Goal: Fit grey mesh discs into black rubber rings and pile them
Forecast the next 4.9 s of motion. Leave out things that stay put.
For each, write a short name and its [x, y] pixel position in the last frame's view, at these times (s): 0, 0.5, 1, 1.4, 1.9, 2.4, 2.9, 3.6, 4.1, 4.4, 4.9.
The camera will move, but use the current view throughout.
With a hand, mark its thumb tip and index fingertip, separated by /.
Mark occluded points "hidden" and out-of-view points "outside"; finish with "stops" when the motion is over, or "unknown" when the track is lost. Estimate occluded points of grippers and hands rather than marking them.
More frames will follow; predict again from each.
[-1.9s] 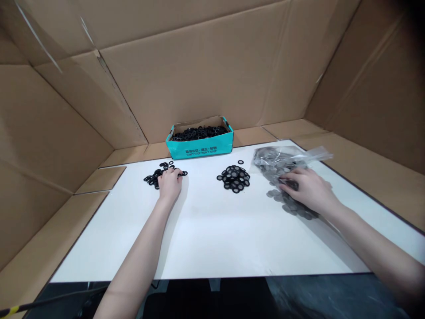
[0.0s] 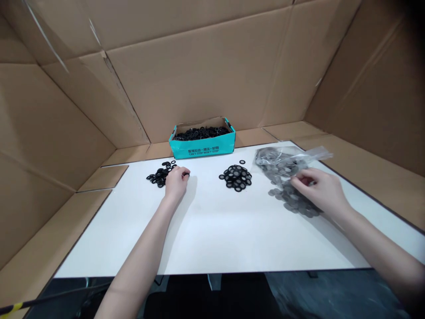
black rubber ring: [187, 175] [196, 174] [216, 180] [221, 184] [221, 186] stops
grey mesh disc: [293, 180] [270, 173] [217, 178] [221, 182] [221, 185] [220, 185] [221, 186] hidden hidden hidden hidden
left hand: [185, 176]/[190, 174] [198, 175]/[199, 171] [218, 185]/[218, 177] [222, 184]/[222, 179] [220, 184]/[220, 177] [220, 184]/[219, 178] [217, 187]/[219, 184] [219, 189]/[224, 186] [221, 192]/[221, 188] stops
right hand: [293, 180]/[301, 187] [268, 172]/[269, 177] [219, 176]/[220, 182] [223, 182]/[227, 191] [223, 187]/[223, 189] [225, 186]/[226, 190] [226, 187]/[229, 191] [225, 188]/[225, 191] [224, 189]/[230, 193] [223, 190]/[229, 194] [223, 189]/[225, 192]

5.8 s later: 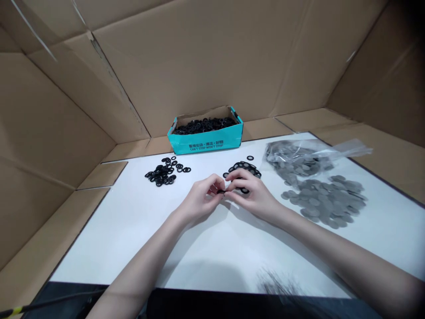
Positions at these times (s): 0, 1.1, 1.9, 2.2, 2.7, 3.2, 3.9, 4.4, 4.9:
left hand: [222, 195]/[222, 193] [221, 193]/[224, 189] [224, 195]/[228, 185] [226, 194]/[226, 181] [228, 195]/[231, 183] [229, 195]/[231, 187] [235, 196]/[229, 183] [234, 198]/[227, 182] [222, 187]/[225, 178]
right hand: [226, 192]/[228, 195] [227, 190]/[228, 194] [227, 188]/[230, 193] [228, 185]/[229, 192] [227, 189]/[233, 195] [224, 190]/[223, 193] [224, 188]/[226, 194] [223, 190]/[218, 192] [228, 188]/[231, 191]

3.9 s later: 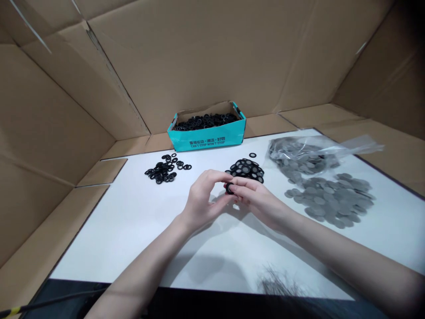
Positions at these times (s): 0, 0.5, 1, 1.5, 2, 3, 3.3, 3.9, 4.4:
left hand: [238, 195]/[232, 181] [237, 196]/[230, 180] [224, 186]/[228, 176] [225, 186]/[225, 180] [231, 194]/[237, 183] [223, 186]/[223, 179] [229, 187]/[220, 173] [226, 187]/[223, 177] [232, 193]/[237, 180]

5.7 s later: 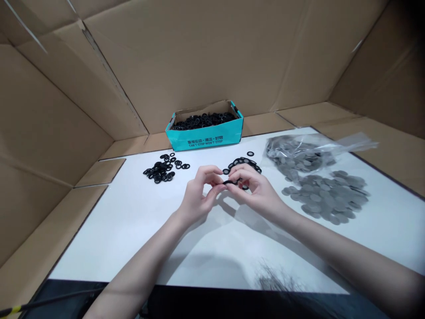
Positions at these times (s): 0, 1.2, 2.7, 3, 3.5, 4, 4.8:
left hand: [225, 186]/[221, 176] [227, 188]/[218, 173] [224, 187]/[220, 177] [224, 185]/[218, 174] [226, 185]/[221, 172] [234, 195]/[228, 175] [225, 187]/[225, 174]
right hand: [227, 185]/[230, 187] [236, 180]/[231, 184] [232, 182]/[232, 187] [232, 182]/[233, 186] [232, 181]/[233, 186] [230, 183]/[223, 186] [226, 185]/[229, 189]

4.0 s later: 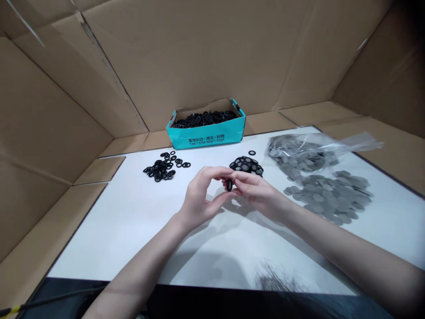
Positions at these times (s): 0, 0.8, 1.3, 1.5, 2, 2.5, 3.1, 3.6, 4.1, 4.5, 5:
black rubber ring: [229, 184] [233, 183] [232, 185] [231, 187] [229, 188] [231, 183] [230, 184] [237, 171] [244, 161] [244, 161] hidden
grey mesh disc: [230, 184] [233, 183] [232, 185] [231, 187] [230, 188] [232, 184] [230, 184] [237, 171] [244, 161] [244, 161] hidden
left hand: [237, 194]/[231, 174] [228, 187]/[228, 173] [226, 188]/[227, 178] [222, 187]/[230, 180] [232, 193]/[240, 181] [227, 188]/[235, 176] [224, 187]/[224, 176] [214, 175]/[213, 163] [180, 162]/[181, 152] [174, 170]/[176, 164] [172, 169]/[174, 169]
right hand: [233, 182]/[225, 185] [229, 184]/[231, 189] [228, 188]/[231, 190] [227, 191]/[229, 192] [226, 189]/[229, 191] [228, 184]/[233, 189] [229, 187]/[231, 190] [235, 174]/[235, 173] [250, 161]/[245, 161] [289, 159]/[282, 162] [313, 183]/[308, 184]

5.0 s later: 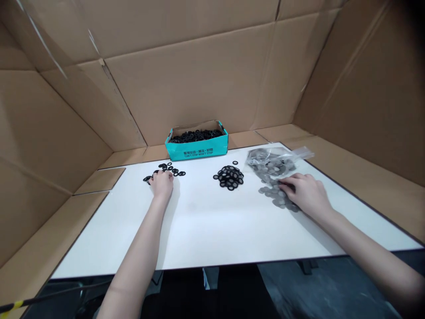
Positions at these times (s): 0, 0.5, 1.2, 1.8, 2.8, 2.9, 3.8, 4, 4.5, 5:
black rubber ring: hidden [174, 172] [194, 171] [212, 179] [214, 185] stops
grey mesh disc: hidden [274, 184] [257, 167] [214, 175] [214, 183] stops
left hand: [170, 177]/[172, 177] [174, 172]/[177, 171] [194, 171]/[198, 171] [213, 182]/[212, 177] [215, 184]/[214, 176] [214, 184]/[212, 178] [213, 190]/[214, 185] [215, 189]/[215, 185] [215, 191]/[214, 189] [216, 188]/[216, 185]
right hand: [281, 184]/[279, 186] [273, 183]/[274, 184] [260, 168]/[261, 173] [217, 177]/[217, 182] [218, 185]/[217, 188] stops

